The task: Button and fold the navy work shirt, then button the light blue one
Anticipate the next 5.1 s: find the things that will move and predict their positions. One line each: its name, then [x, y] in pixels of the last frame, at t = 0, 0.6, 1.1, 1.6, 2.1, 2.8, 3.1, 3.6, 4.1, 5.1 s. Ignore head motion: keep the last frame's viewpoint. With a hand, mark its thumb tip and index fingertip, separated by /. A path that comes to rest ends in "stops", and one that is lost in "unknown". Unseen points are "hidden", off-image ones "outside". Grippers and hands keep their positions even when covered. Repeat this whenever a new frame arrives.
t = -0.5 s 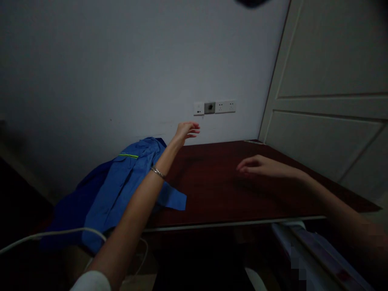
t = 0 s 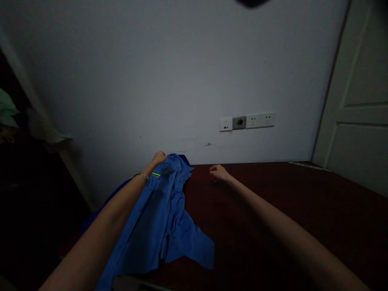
light blue work shirt: [159, 218] [162, 223] [165, 219] [162, 220] [160, 219] [180, 181] [189, 163] [190, 153] [190, 150] [194, 145]
left hand: [167, 158]/[167, 159] [171, 169]/[167, 167] [166, 164]/[164, 163] [163, 169]/[162, 169] [162, 160]/[162, 161] unknown
right hand: [210, 174]/[209, 171] [189, 178]/[190, 176] [190, 173]/[190, 172] [185, 173]/[186, 171] [187, 166]/[186, 166] [210, 116]/[210, 120] [219, 89]/[218, 93] [219, 71]/[216, 71] [220, 89]/[221, 84] [218, 66]/[236, 59]

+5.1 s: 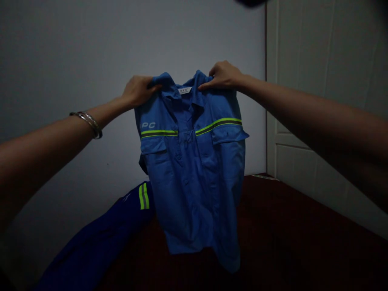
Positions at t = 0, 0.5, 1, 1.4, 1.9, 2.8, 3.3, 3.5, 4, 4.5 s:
light blue work shirt: [194, 166] [194, 166] [195, 166] [189, 171] [182, 168] [180, 177] [175, 173] stops
navy work shirt: [100, 242] [100, 242] [100, 242] [100, 242] [100, 242] [100, 242] [100, 242] [100, 242] [86, 229] [86, 226]

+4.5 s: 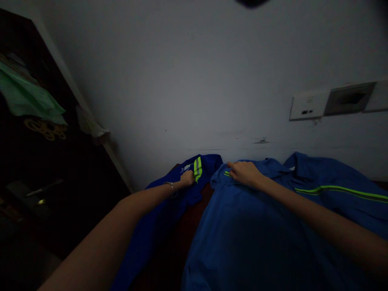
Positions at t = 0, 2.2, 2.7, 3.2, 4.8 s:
navy work shirt: [164, 212] outside outside hidden [332, 111]

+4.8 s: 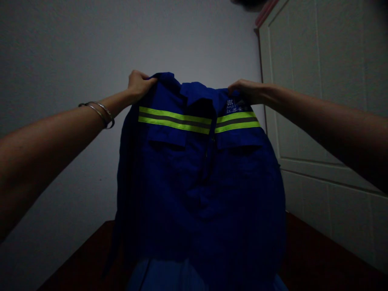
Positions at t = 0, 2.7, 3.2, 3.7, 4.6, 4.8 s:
navy work shirt: [203, 178] [219, 184] [206, 184] [195, 184] [190, 185] [190, 185]

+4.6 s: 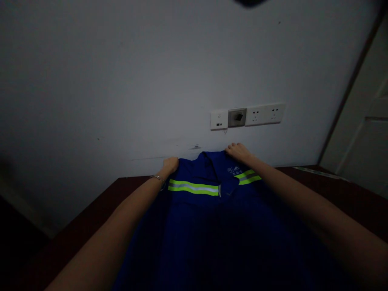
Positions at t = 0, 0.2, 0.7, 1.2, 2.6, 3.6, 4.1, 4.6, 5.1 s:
navy work shirt: [215, 226] [215, 225] [215, 229] [214, 237] [219, 235] [219, 243] [220, 242] [217, 237] [218, 237]
left hand: [180, 161]/[176, 163] [180, 163]/[177, 165] [180, 167]/[178, 167] [174, 169]/[171, 167] [212, 196]/[216, 198] [213, 200]/[216, 200] [212, 196]/[216, 194] stops
right hand: [229, 152]/[228, 153] [231, 155]/[229, 156] [231, 156]/[229, 154] [233, 163]/[231, 159] [232, 197]/[225, 194] [226, 194]/[217, 188] [225, 190]/[218, 181] [222, 189]/[217, 184] [221, 190]/[217, 185]

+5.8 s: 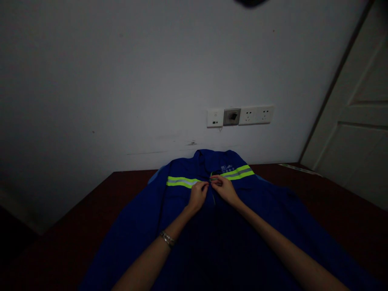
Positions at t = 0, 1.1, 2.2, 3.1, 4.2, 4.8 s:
left hand: [207, 185]/[211, 184] [207, 186]/[210, 185] [205, 186]/[202, 184] [206, 185]/[202, 183] [210, 189]/[210, 186] [209, 187]/[209, 186]
right hand: [213, 184]/[210, 179] [213, 185]/[212, 182] [211, 187]/[207, 186] [212, 186]/[209, 187] stops

